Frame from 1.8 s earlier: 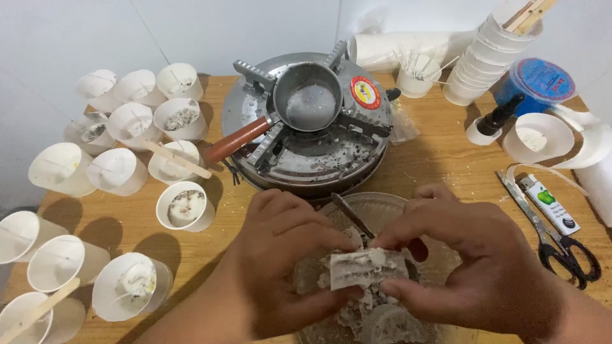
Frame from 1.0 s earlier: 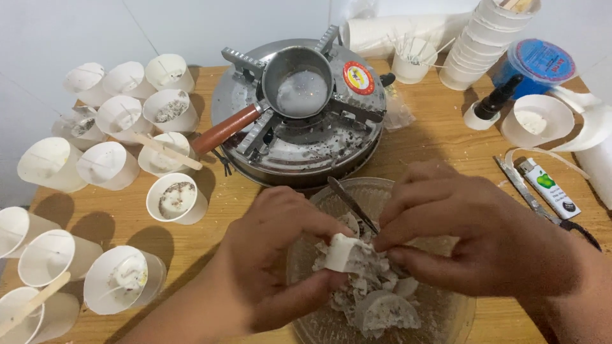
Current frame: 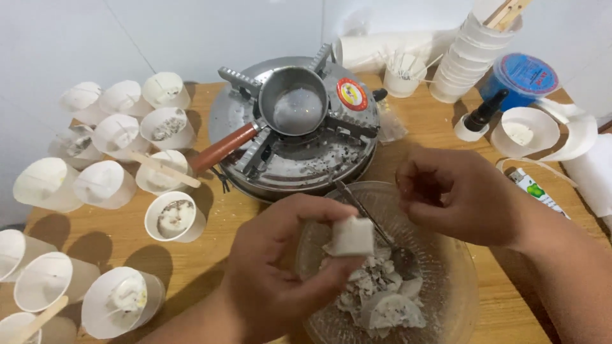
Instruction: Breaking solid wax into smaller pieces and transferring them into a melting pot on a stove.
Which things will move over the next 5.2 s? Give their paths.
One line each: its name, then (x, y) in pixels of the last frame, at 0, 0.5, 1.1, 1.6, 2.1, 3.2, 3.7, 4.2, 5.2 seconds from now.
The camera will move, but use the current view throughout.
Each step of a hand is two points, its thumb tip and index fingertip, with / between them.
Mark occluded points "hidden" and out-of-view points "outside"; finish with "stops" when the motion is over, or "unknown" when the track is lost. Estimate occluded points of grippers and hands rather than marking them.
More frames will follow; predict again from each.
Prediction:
layered white wax chunk: (352, 237) (366, 267) (360, 273) (361, 275) (376, 243) (369, 278) (349, 277) (351, 276) (368, 255)
left hand: (356, 257)/(348, 217) (366, 287)/(365, 248) (364, 274)/(367, 252) (365, 301)/(375, 256) (357, 255)/(366, 207) (367, 268)/(393, 267) (336, 235)/(348, 224) (332, 229)/(344, 228) (373, 273)/(372, 226)
right hand: (413, 205)/(414, 204) (395, 197)/(394, 197) (396, 200)/(398, 207) (395, 211)/(391, 213) (386, 204)/(385, 203) (386, 201)/(388, 200) (374, 271)/(369, 239) (335, 301)/(352, 261) (399, 278)/(388, 232)

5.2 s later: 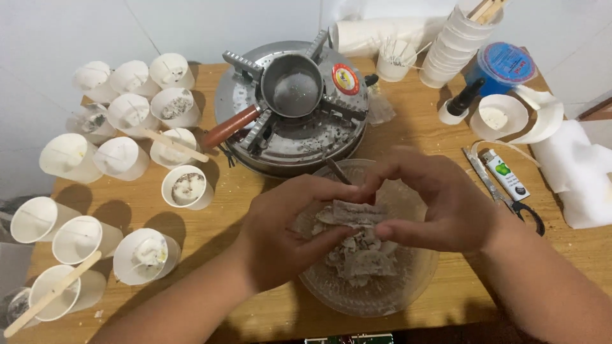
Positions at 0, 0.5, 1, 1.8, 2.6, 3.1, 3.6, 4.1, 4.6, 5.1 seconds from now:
layered white wax chunk: (352, 215) (354, 207) (376, 207) (382, 204) (343, 202) (342, 194) (353, 211) (353, 211) (358, 214) (367, 220)
half-round speckled wax chunk: (368, 265) (368, 265) (368, 265) (368, 265) (368, 265) (377, 258) (378, 182) (369, 194) (369, 199) (375, 204)
left hand: (355, 228)/(356, 192) (349, 219)/(354, 187) (320, 201)/(349, 184) (352, 225)/(353, 205) (342, 218)/(334, 196) (339, 209)/(335, 183) (351, 225)/(355, 177) (350, 224)/(348, 173) (348, 227)/(341, 174) (361, 246)/(345, 174)
right hand: (375, 232)/(369, 198) (364, 225)/(366, 188) (381, 224)/(383, 185) (385, 219)/(388, 190) (381, 258)/(381, 209) (386, 273)/(372, 251) (389, 198)/(359, 172) (383, 207)/(350, 174) (379, 209)/(347, 169) (352, 248)/(339, 175)

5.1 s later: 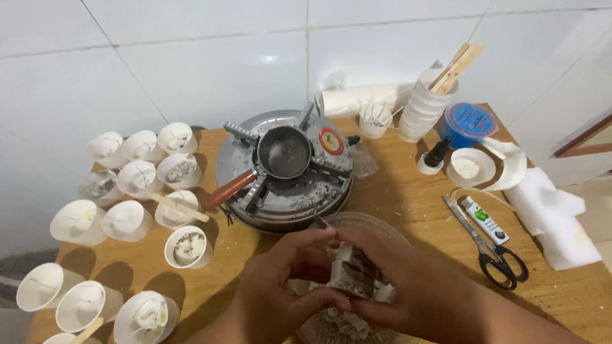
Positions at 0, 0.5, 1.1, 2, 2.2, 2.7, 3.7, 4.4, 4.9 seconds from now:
small metal pot with wooden handle: (284, 153) (284, 153) (284, 153) (284, 153) (284, 153) (283, 152) (277, 149) (292, 145) outside
clear plastic bowl of wax flakes: (356, 287) (356, 287) (356, 287) (356, 287) (356, 287) (356, 287) (350, 305) (364, 297) (425, 206)
metal spoon: (323, 224) (323, 224) (323, 224) (323, 224) (323, 224) (323, 224) (358, 272) (391, 257) (462, 190)
layered white wax chunk: (351, 277) (382, 281) (543, 203) (442, 243) stops
half-round speckled wax chunk: (357, 262) (381, 269) (544, 193) (447, 235) (449, 234) stops
left hand: (348, 301)/(330, 233) (329, 305)/(323, 243) (324, 307)/(328, 257) (328, 297)/(330, 264) (298, 239)/(286, 213) (257, 207)/(240, 179) (256, 197)/(240, 179) (234, 198)/(239, 180) outside/(319, 338)
right hand: (340, 304)/(325, 234) (377, 298)/(343, 245) (539, 233)/(531, 169) (435, 264)/(441, 216) (430, 261)/(437, 208) (350, 246)/(347, 211) (345, 247)/(357, 241) (378, 223)/(384, 221) (453, 163)/(452, 168)

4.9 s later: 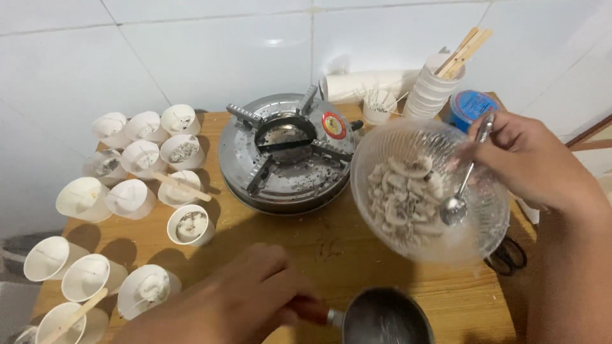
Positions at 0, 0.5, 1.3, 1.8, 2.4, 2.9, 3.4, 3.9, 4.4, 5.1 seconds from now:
small metal pot with wooden handle: (385, 320) (353, 300) (279, 278) (310, 157) (316, 162) (310, 161) (330, 180) (348, 201) (324, 167) (329, 168)
clear plastic bowl of wax flakes: (429, 190) (387, 188) (389, 248) (328, 275) stops
metal spoon: (468, 172) (425, 177) (419, 206) (320, 235) stops
crescent-shaped wax slice: (412, 166) (412, 166) (412, 166) (412, 166) (323, 256) (343, 255) (365, 189) (349, 201) (305, 165) (305, 165)
left hand: (307, 325)/(320, 312) (289, 294)/(290, 293) (187, 285)/(192, 307) (264, 199)/(274, 199) (275, 201)/(286, 195) (261, 198)/(275, 189) (278, 212)/(290, 199) (292, 228)/(306, 216) (273, 208)/(284, 195) (282, 210)/(291, 196)
right hand: (460, 149)/(458, 153) (429, 148)/(439, 154) (408, 193)/(412, 194) (362, 217)/(378, 194) (342, 251)/(330, 249) (357, 243)/(350, 249) (392, 184)/(388, 182) (370, 188)/(380, 186) (334, 277)/(327, 265) (337, 327)/(316, 258)

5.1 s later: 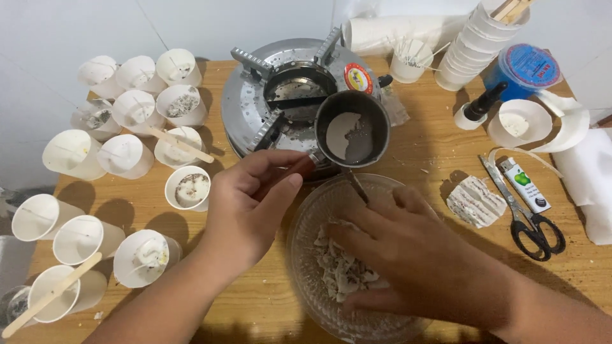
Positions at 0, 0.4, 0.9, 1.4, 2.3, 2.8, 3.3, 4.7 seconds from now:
small metal pot with wooden handle: (352, 129) (337, 109) (337, 112) (347, 121) (355, 132) (348, 143) (361, 181) (342, 164)
metal spoon: (360, 189) (364, 195) (400, 198) (384, 191) (383, 213) (399, 214) (430, 158) (412, 189)
left hand: (294, 176)/(305, 160) (287, 170)/(296, 150) (292, 169)/(303, 151) (321, 197)/(310, 161) (305, 181)/(311, 162) (288, 182)/(301, 166) (299, 214)/(312, 192) (279, 198)/(293, 180)
right hand: (349, 306)/(330, 232) (362, 200)/(373, 196) (412, 162)/(413, 182) (396, 161)/(426, 179) (389, 179)/(403, 195) (409, 170)/(423, 190) (478, 114)/(490, 144) (419, 164)/(439, 181)

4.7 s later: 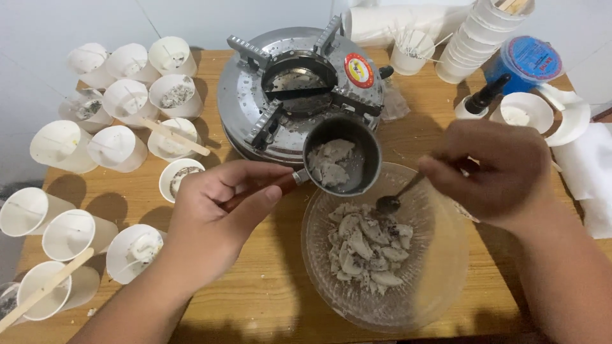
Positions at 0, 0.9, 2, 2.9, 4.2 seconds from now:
small metal pot with wooden handle: (341, 157) (339, 149) (352, 165) (348, 137) (352, 146)
metal spoon: (413, 183) (402, 185) (477, 131) (377, 182) (440, 175)
left hand: (277, 193)/(291, 173) (276, 189)/(285, 171) (288, 201)/(302, 181) (318, 234)/(306, 170) (295, 198)/(302, 174)
right hand: (420, 157)/(441, 175) (414, 147)/(424, 165) (578, 106)/(561, 125) (395, 153)/(396, 164) (477, 125)/(487, 139)

